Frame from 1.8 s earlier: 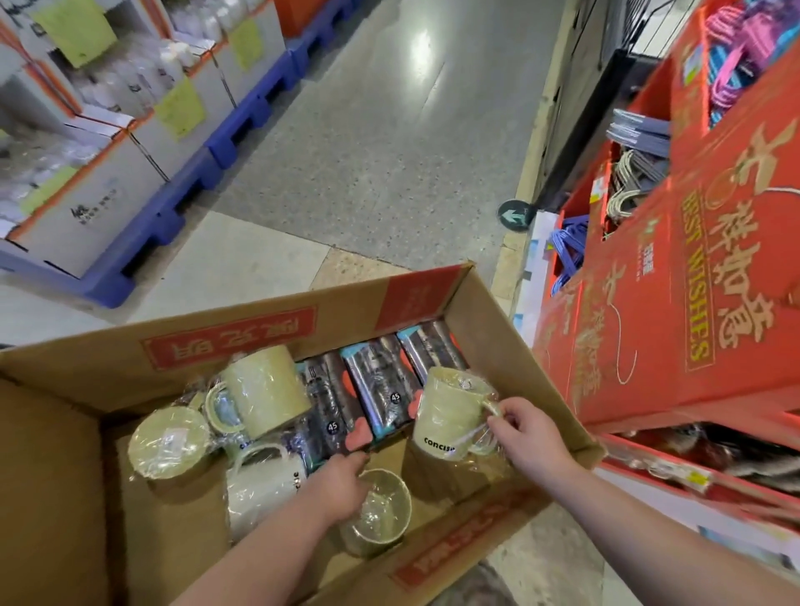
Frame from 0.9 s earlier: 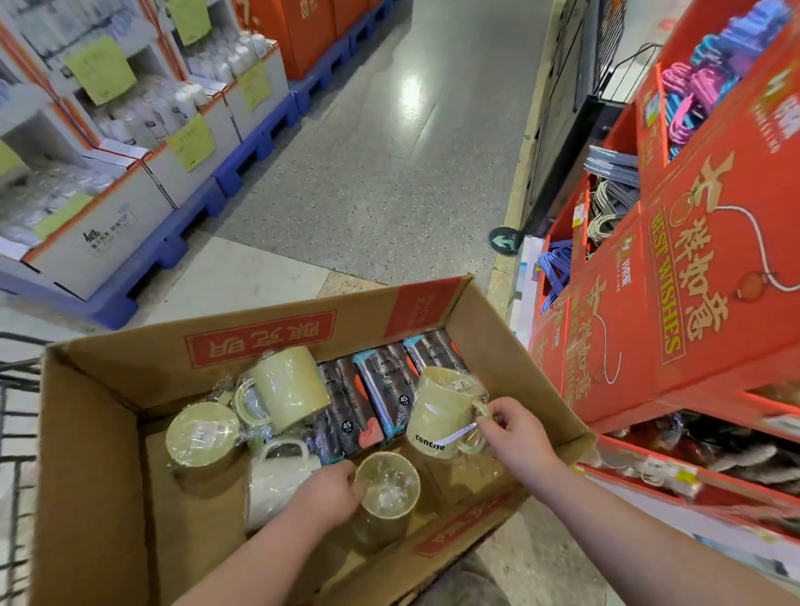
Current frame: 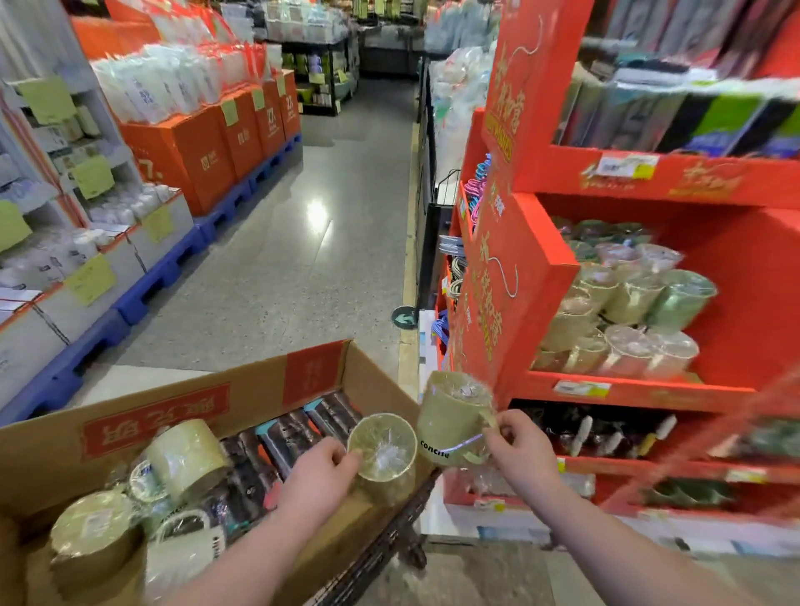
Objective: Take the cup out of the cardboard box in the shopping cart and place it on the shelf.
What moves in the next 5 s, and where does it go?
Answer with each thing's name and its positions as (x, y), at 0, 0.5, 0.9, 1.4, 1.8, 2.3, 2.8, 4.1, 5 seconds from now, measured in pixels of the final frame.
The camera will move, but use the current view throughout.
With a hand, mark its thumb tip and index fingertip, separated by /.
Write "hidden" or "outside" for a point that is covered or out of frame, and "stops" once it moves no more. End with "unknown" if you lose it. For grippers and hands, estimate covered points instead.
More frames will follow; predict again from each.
yellow mug with lettering: (452, 419) (633, 443) (642, 414) (637, 345) (606, 328) (587, 327) (566, 326) (552, 320) (552, 320)
yellow plastic-wrapped mug: (382, 456) (600, 501) (638, 475) (622, 379) (604, 366) (596, 358) (600, 352) (687, 324) (666, 317)
left hand: (357, 443)/(346, 464) (571, 474)/(561, 498) (608, 448)/(596, 476) (601, 358)/(589, 377) (582, 349)/(574, 365) (575, 346)/(566, 365) (577, 341)/(576, 360) (676, 303)/(666, 316) (602, 322)/(621, 281)
right hand: (484, 427)/(487, 428) (734, 485)/(743, 493) (760, 450)/(764, 454) (709, 355)/(722, 359) (650, 329)/(655, 333) (621, 334)/(609, 332) (621, 323)/(614, 308) (689, 340)/(667, 283) (669, 330)/(634, 283)

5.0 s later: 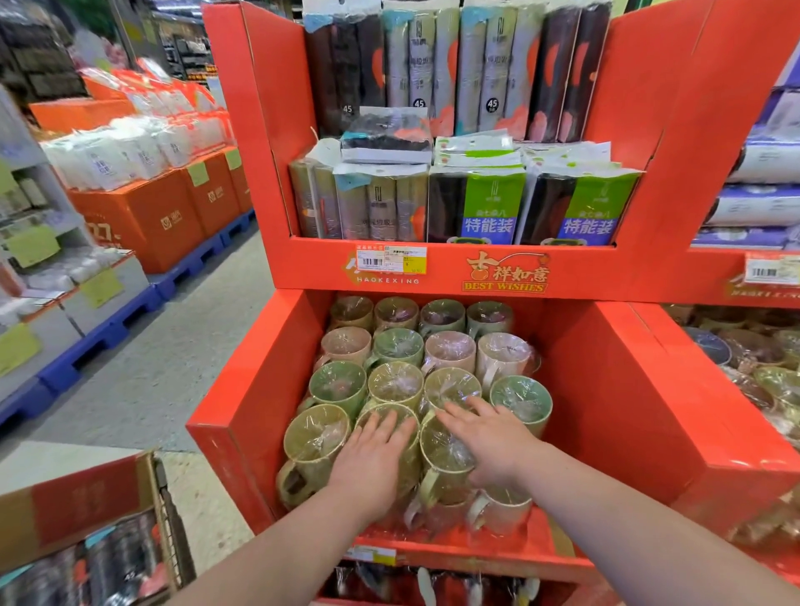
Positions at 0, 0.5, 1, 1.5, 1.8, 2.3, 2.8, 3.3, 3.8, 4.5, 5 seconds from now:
left hand: (375, 462)/(412, 400) (385, 463)/(409, 405) (388, 467)/(386, 417) (287, 581)/(272, 550) outside outside outside outside outside outside outside
right hand: (469, 473)/(434, 401) (469, 475)/(436, 404) (431, 463)/(414, 422) (331, 544)/(315, 522) outside/(235, 587) outside outside outside outside outside outside

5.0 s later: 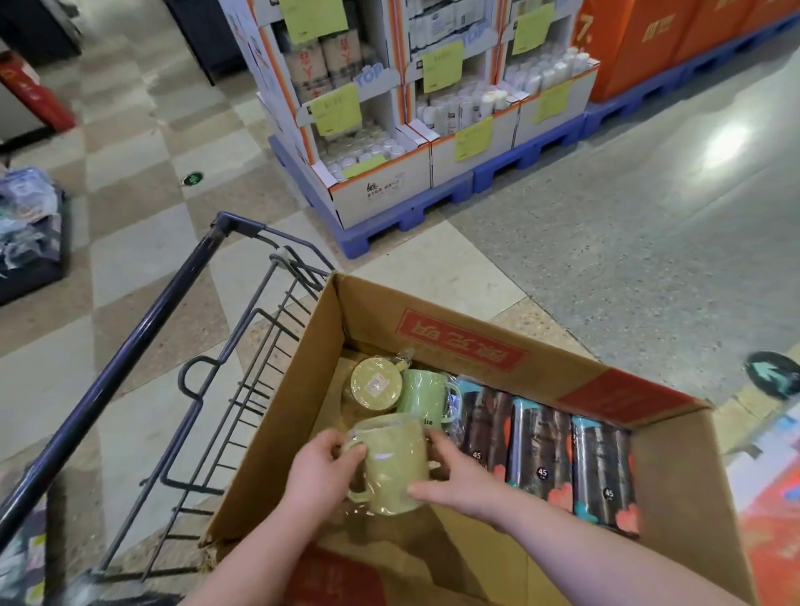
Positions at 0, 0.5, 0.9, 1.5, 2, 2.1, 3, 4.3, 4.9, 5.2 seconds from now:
pale yellow plastic-wrapped mug: (392, 464) (353, 457) (352, 464) (375, 476) (437, 488) (455, 501) outside hidden hidden hidden
white mug with lettering: (410, 469) (413, 469) (411, 483) (453, 502) (519, 543) (544, 581) hidden hidden hidden hidden
left hand: (360, 442)/(357, 442) (322, 443)/(322, 445) (322, 444)/(322, 445) (358, 456)/(349, 454) (410, 473)/(402, 454) (428, 484)/(419, 462) outside unknown
right hand: (397, 486)/(420, 425) (424, 442)/(428, 420) (415, 468)/(426, 462) (473, 477)/(482, 487) (555, 564)/(547, 549) (575, 597)/(570, 589) unknown

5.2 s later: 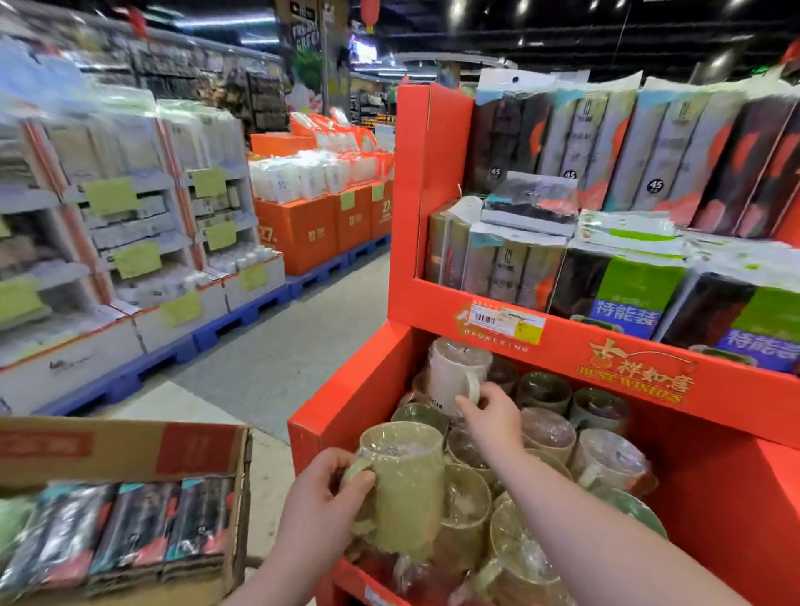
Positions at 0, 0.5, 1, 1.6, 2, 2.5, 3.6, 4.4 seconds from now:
pale yellow plastic-wrapped mug: (402, 487) (398, 472) (397, 474) (400, 469) (418, 447) (465, 405) (493, 388) (491, 390)
white mug with lettering: (458, 377) (442, 367) (445, 373) (436, 368) stops
left hand: (368, 473)/(365, 478) (363, 464)/(361, 467) (362, 463)/(360, 466) (365, 457)/(362, 462) (382, 438)/(383, 440) (452, 416)/(443, 404) (431, 497)/(411, 437) (422, 513)/(427, 466)
right hand: (460, 393)/(466, 393) (414, 393)/(412, 398) (434, 390)/(482, 359) (428, 380)/(459, 352) (445, 382)/(468, 362) (451, 436)/(483, 388) (486, 399)/(515, 385) (489, 487)/(500, 458)

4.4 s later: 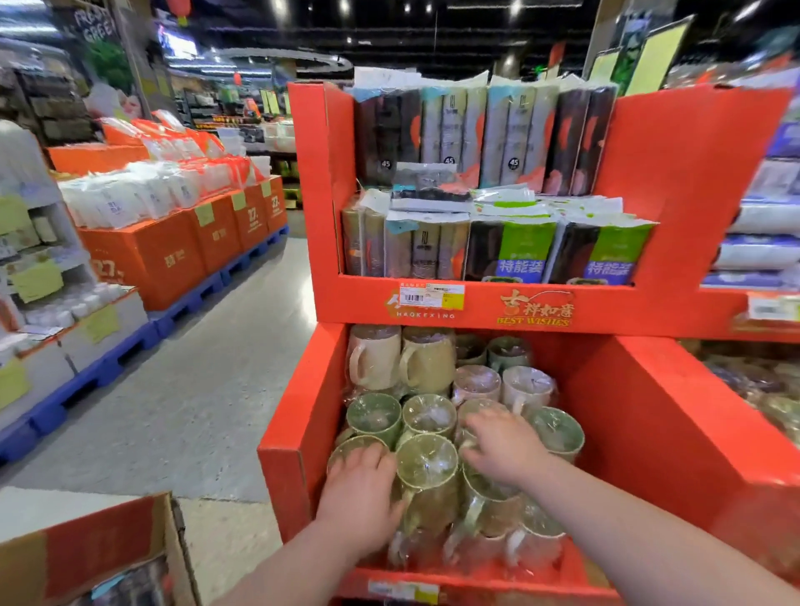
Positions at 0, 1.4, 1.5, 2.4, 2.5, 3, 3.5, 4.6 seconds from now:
left hand: (409, 488)/(398, 446) outside outside outside outside outside outside outside
right hand: (456, 443)/(457, 416) outside outside outside outside outside outside outside

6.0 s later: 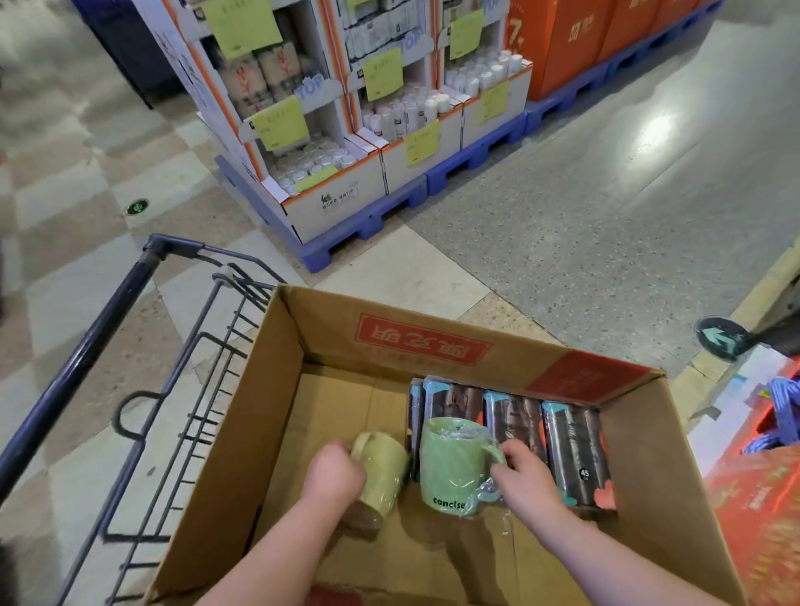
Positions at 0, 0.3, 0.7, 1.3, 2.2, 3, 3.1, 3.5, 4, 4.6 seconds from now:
green mug with lettering: (455, 466) (461, 487) (505, 600) outside hidden hidden hidden hidden hidden hidden
yellow mug with bottom sticker: (378, 476) (378, 475) (390, 566) outside hidden hidden hidden hidden hidden hidden
left hand: (348, 467)/(343, 444) (346, 478)/(344, 455) (350, 564)/(347, 574) outside unknown
right hand: (496, 472)/(486, 465) (510, 503)/(496, 488) outside outside unknown

